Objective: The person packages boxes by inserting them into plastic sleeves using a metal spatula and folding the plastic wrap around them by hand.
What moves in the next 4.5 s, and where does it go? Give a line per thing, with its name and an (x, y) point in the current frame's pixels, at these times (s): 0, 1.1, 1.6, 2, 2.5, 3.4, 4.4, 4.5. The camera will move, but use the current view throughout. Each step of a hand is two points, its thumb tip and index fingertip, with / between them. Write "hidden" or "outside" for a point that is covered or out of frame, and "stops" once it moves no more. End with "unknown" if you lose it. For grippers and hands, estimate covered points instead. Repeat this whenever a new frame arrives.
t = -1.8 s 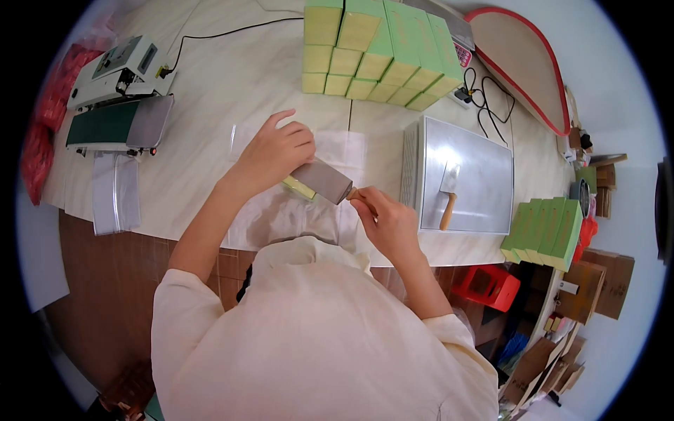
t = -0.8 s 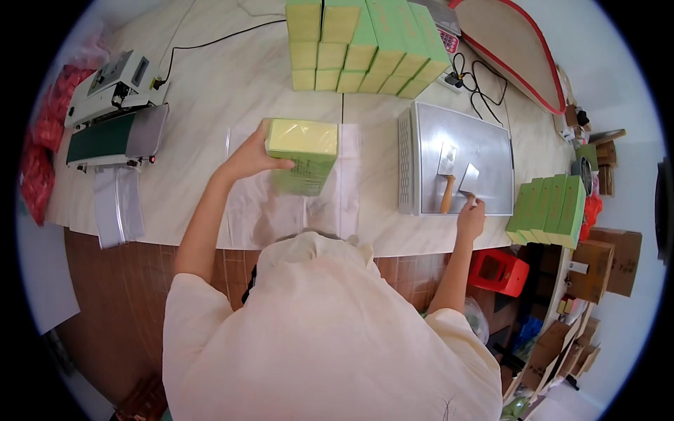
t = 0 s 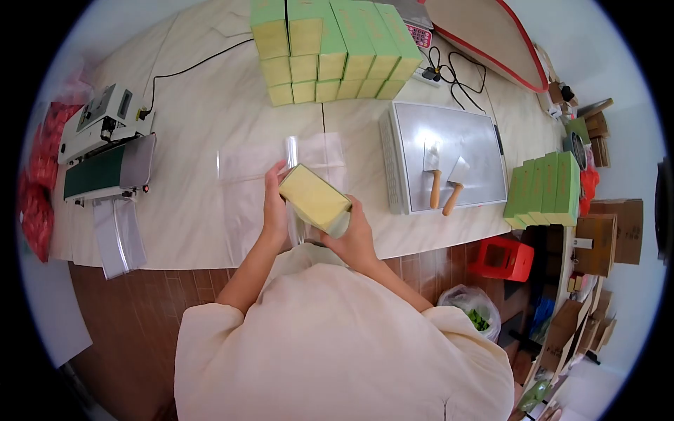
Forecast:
green box with yellow ends: (315, 199) (284, 185) (285, 189) (286, 188) (283, 187) (279, 188) (282, 195) (281, 193)
metal spatula with wooden handle: (434, 172) (430, 167) (371, 207) (348, 216) (334, 201) (334, 187) (297, 208) (297, 209)
left hand: (274, 174)/(286, 165) (306, 194)/(293, 205) (292, 193)/(286, 195) (283, 187)/(277, 185) (279, 189)/(279, 187) (264, 198)/(268, 191) (280, 197)/(280, 194) (279, 196)/(279, 194)
right hand: (323, 230)/(345, 195) (432, 177)/(440, 180) (395, 218)/(398, 208) (372, 229)/(374, 219) (356, 213)/(360, 205) (355, 202)/(359, 192) (321, 219)/(321, 211) (319, 220)/(319, 211)

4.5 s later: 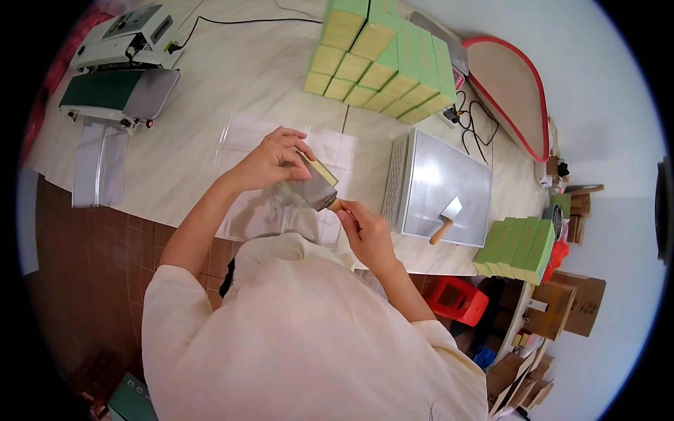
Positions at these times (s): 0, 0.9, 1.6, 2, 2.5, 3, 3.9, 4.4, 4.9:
metal spatula with wooden handle: (323, 197) (323, 218) (337, 198) (354, 217) (341, 196) (327, 177) (326, 180) (387, 174) (430, 203)
left hand: (306, 179)/(305, 177) (305, 173)/(303, 167) (259, 134)/(293, 131) (259, 131)/(285, 131) (258, 129)/(287, 131) (256, 130)/(285, 133) (259, 130)/(282, 133) (257, 128)/(280, 131) (260, 140)/(285, 131)
right hand: (338, 214)/(341, 205) (340, 233)/(342, 227) (345, 216)/(350, 209) (363, 234)/(366, 226) (347, 217)/(353, 214) (327, 196)/(338, 202) (331, 196)/(342, 202) (394, 192)/(388, 198) (429, 211)/(431, 215)

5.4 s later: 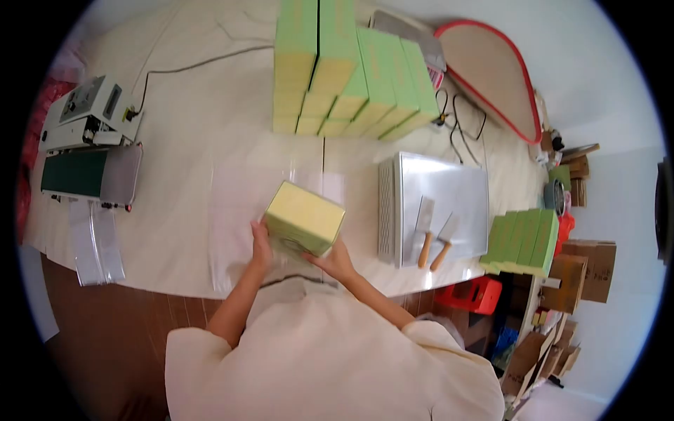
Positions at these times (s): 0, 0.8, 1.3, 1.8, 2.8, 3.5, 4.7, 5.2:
green box with yellow ends: (303, 220) (370, 39) (364, 44) (364, 44) (364, 44) (364, 44) hidden hidden
green box with yellow ends: (546, 241) (546, 241) (546, 241) (551, 246) (511, 219) (370, 253) (345, 302) (321, 277)
left hand: (253, 218)/(277, 205) (275, 232)/(281, 230) (303, 236)/(307, 235) (359, 247)/(361, 247) (471, 235)/(469, 242) (356, 259)/(364, 245) (332, 270)/(344, 251) (253, 241)/(241, 219)
right hand: (303, 255)/(315, 224) (361, 22)/(380, 12) (481, 180)/(491, 175) (536, 260)/(553, 269) (516, 252)/(544, 233) (406, 276)/(406, 237) (348, 323)/(378, 305) (316, 298)/(355, 274)

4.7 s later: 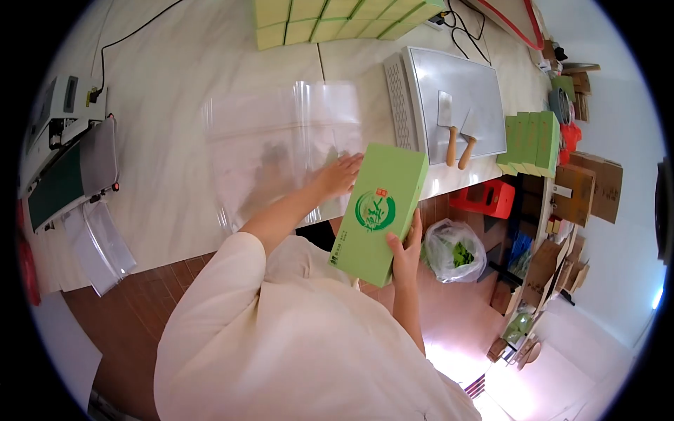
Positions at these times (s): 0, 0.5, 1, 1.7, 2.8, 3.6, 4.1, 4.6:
green box with yellow ends: (379, 214) (348, 190) (283, 153) (280, 155) (292, 161) (294, 158) (290, 145) (330, 148)
clear plastic wrap sheet: (284, 168) (280, 171) (272, 174) (271, 171) (275, 175) (281, 169) stops
left hand: (352, 183)/(361, 160) (260, 169)/(243, 149) (242, 182)/(216, 166) (245, 179)/(233, 156) (265, 186)/(251, 157) (292, 158)/(275, 134) (289, 155)/(275, 146) (260, 164)/(268, 163)
right hand: (388, 236)/(413, 211) (349, 213)/(388, 179) (277, 179)/(302, 140) (280, 178)/(302, 140) (251, 213)/(277, 176) (308, 211)/(316, 219) (285, 184)/(297, 147) (347, 161)/(364, 130)

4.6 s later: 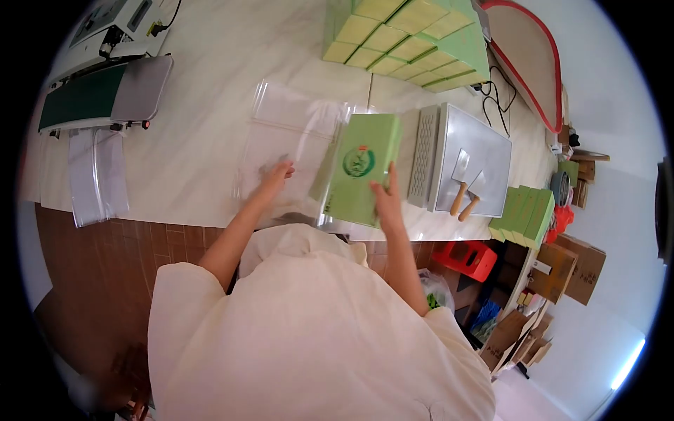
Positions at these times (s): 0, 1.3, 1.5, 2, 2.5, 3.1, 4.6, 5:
green box with yellow ends: (361, 168) (344, 174) (343, 173) (341, 171) stops
clear plastic wrap sheet: (300, 174) (320, 166) (322, 164) (329, 154) (337, 162) (324, 178) (334, 180) (334, 181)
left hand: (288, 162)/(293, 164) (283, 106)/(282, 112) (311, 123)/(308, 125) (323, 128)/(327, 126) (323, 158)/(334, 148) (252, 162)/(257, 153) (308, 185)/(326, 163) (315, 185)/(318, 184)
right hand: (370, 184)/(392, 163) (363, 187)/(342, 174) (361, 190)/(340, 173) (359, 183)/(338, 169) (356, 182)/(342, 164) (351, 187)/(347, 160) (388, 190)/(389, 184) (400, 177)/(404, 170)

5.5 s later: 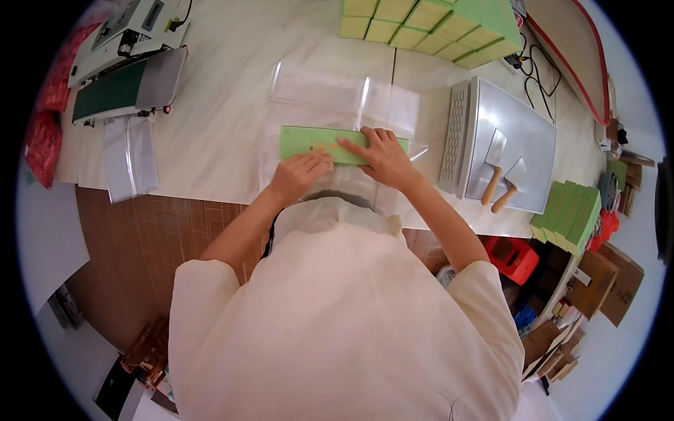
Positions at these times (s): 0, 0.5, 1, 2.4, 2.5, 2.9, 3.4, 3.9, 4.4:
clear plastic wrap sheet: (339, 160) (346, 158) (351, 153) (343, 149) stops
left hand: (325, 168)/(325, 165) (324, 160)/(325, 153) (329, 145)/(328, 143) (294, 142)/(291, 138) (294, 141)/(291, 138) (295, 137)/(291, 134) (298, 142)/(293, 134) (296, 143)/(290, 141) (295, 138)/(288, 137)
right hand: (364, 164)/(340, 139) (367, 184)/(366, 165) (442, 163)/(445, 161) (362, 149)/(365, 144) (361, 149)/(365, 144) (362, 144)/(367, 140) (361, 141)/(366, 138) (363, 141)/(368, 138) (397, 146)/(400, 142)

